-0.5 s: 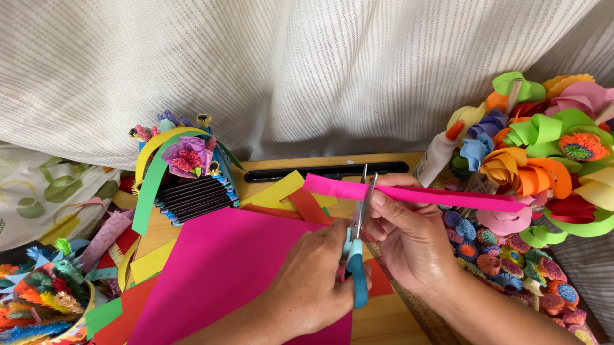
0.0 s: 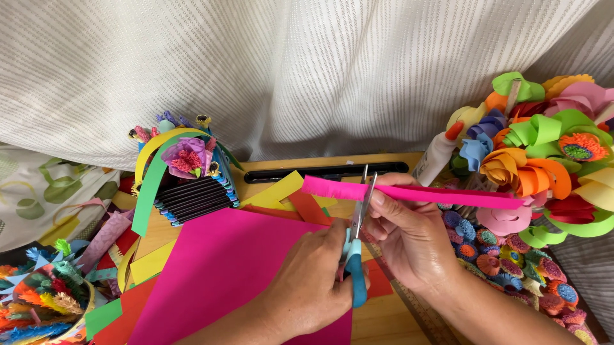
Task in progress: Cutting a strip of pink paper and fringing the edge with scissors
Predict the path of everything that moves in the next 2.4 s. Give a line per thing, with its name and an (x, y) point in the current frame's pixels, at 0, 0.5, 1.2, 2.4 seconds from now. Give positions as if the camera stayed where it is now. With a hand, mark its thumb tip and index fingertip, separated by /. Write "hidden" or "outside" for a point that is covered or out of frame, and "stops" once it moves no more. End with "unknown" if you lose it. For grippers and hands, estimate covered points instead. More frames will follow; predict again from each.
blue-handled scissors: (356, 240) (358, 239) (358, 238) (276, 190)
left hand: (352, 275)/(350, 255) (350, 275)/(353, 254) (355, 274)/(348, 256) (329, 207)/(308, 189)
right hand: (374, 197)/(378, 188) (376, 195)/(379, 187) (379, 193)/(383, 189) (362, 211)/(375, 191)

